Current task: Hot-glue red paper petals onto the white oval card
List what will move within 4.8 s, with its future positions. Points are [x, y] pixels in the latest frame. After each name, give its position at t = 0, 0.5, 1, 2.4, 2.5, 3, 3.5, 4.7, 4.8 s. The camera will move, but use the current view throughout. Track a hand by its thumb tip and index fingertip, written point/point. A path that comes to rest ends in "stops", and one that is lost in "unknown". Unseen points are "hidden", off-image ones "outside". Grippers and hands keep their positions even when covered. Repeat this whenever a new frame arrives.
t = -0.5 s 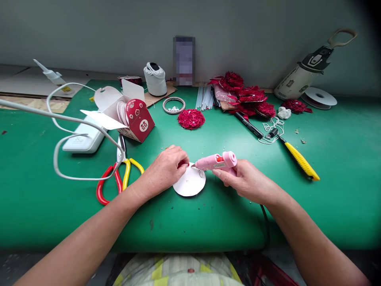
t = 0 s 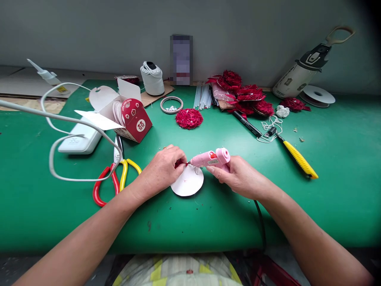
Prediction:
right hand: [210, 168]/[203, 171] [210, 167]/[210, 177] [211, 172]/[200, 167] [211, 172]/[207, 176] [211, 173]/[206, 173] [211, 171]/[215, 180] stops

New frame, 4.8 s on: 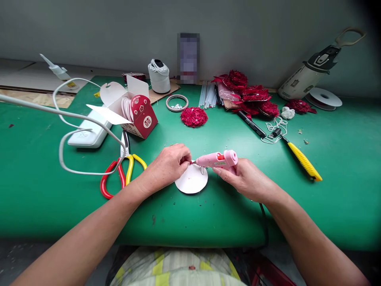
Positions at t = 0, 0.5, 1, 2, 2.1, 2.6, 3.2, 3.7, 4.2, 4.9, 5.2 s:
pink hot glue gun: [221, 160] [221, 159] [222, 156] [224, 160] [223, 160] [223, 162] [223, 163] [239, 156] [221, 163] [213, 189] [223, 174]
right hand: [216, 170]/[217, 178] [215, 168]/[227, 181] [216, 166]/[225, 179] [219, 168]/[206, 164] [217, 170]/[207, 168] [218, 171]/[207, 162] [219, 170]/[207, 163] [230, 164]/[225, 169] [217, 171]/[204, 163] [214, 192]/[226, 198] [223, 179]/[235, 186]

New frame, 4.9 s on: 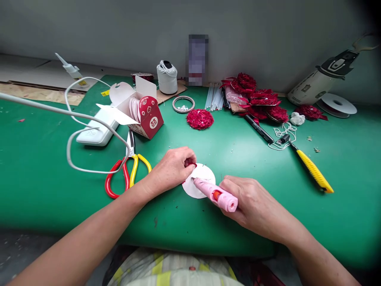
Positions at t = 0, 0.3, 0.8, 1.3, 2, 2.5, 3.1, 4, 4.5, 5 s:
pink hot glue gun: [218, 195] [228, 181] [253, 174] [288, 130] [244, 134] [243, 138] stops
white oval card: [199, 180] [199, 181] [199, 180] [197, 182] [195, 173] [196, 177] stops
red and white cardboard box: [142, 114] [142, 114] [142, 114] [142, 114] [142, 114] [142, 114] [142, 114] [144, 121] stops
left hand: [192, 165]/[194, 167] [192, 165]/[195, 167] [192, 166]/[194, 167] [191, 166]/[194, 168] [186, 158]/[191, 157] [189, 165]/[196, 160] [188, 161]/[195, 163] [144, 119]/[146, 118] [164, 121]/[166, 116] [145, 113]/[148, 121]
right hand: [219, 198]/[231, 205] [228, 185]/[241, 193] [247, 187]/[234, 186] [275, 127]/[269, 136] [235, 139]/[235, 139] [266, 153]/[272, 141] [155, 89]/[156, 104] [155, 110]/[159, 105] stops

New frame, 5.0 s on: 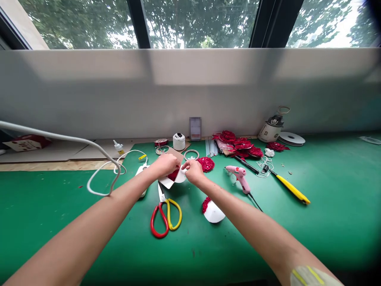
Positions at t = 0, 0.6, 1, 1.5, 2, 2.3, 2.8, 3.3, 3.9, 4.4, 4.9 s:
pink hot glue gun: [239, 174] [239, 174] [239, 174] [239, 174] [239, 174] [239, 174] [239, 174] [242, 172] [230, 186] [226, 187] [226, 187]
red paper petal: [177, 168] [184, 152] [200, 171] [209, 177] [212, 182] [213, 181] [204, 179] stops
left hand: [176, 168]/[177, 172] [186, 149]/[186, 154] [201, 167]/[200, 170] [207, 174]/[208, 176] [211, 189]/[217, 179] [212, 181]/[215, 185] [204, 179]/[208, 179] [205, 178]/[206, 180] [206, 177]/[205, 182] stops
right hand: [180, 165]/[182, 162] [179, 166]/[181, 163] [201, 166]/[200, 169] [214, 175]/[215, 178] [216, 180]/[219, 184] [219, 176]/[218, 181] [248, 174]/[248, 170] [234, 176]/[232, 174] [226, 191]/[221, 187] [223, 193]/[219, 189] [223, 193]/[218, 186]

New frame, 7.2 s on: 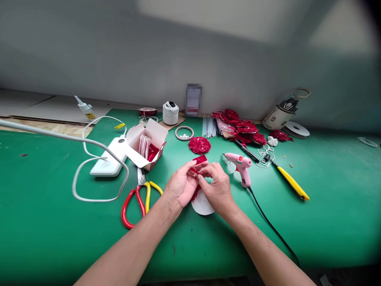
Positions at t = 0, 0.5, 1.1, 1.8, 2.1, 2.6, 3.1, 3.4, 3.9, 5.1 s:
red paper petal: [199, 161] [203, 170] [203, 170] [204, 168] [204, 165] [204, 166] [203, 164] [203, 163] [203, 166] [206, 177]
left hand: [196, 162]/[200, 160] [202, 169]/[209, 171] [200, 169]/[207, 171] [205, 165]/[208, 169] [207, 165]/[209, 169] [206, 166]/[207, 166] [206, 165]/[201, 164] [205, 165]/[201, 164] [204, 168]/[205, 167] [206, 182]/[204, 188]
right hand: [201, 175]/[198, 178] [216, 168]/[209, 175] [216, 171]/[209, 179] [217, 169]/[213, 170] [207, 160]/[205, 169] [206, 164]/[206, 169] [207, 163]/[207, 165] [205, 165]/[205, 165] [208, 170]/[203, 170] [210, 180]/[206, 181]

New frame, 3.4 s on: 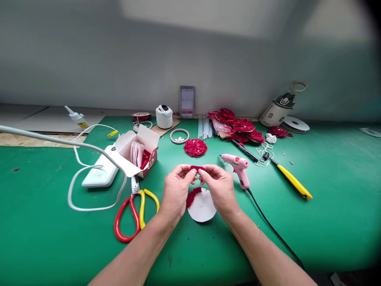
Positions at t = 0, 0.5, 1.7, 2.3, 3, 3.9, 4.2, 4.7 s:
pink hot glue gun: [238, 164] [238, 164] [238, 164] [238, 164] [238, 164] [239, 162] [245, 174] [243, 187]
red paper petal: [198, 168] [198, 171] [202, 182] [201, 183] [201, 182] [202, 184] [195, 173] [196, 174]
left hand: [199, 171]/[195, 169] [198, 173]/[200, 172] [202, 187]/[200, 193] [201, 184]/[202, 188] [205, 183]/[202, 185] [203, 183]/[203, 185] [196, 173]/[197, 174] [198, 174]/[200, 174]
right hand: [199, 170]/[200, 169] [203, 175]/[198, 175] [207, 185]/[202, 186] [202, 184]/[203, 188] [204, 183]/[202, 183] [231, 164]/[227, 156] [238, 178]/[227, 173] [234, 199]/[231, 199]

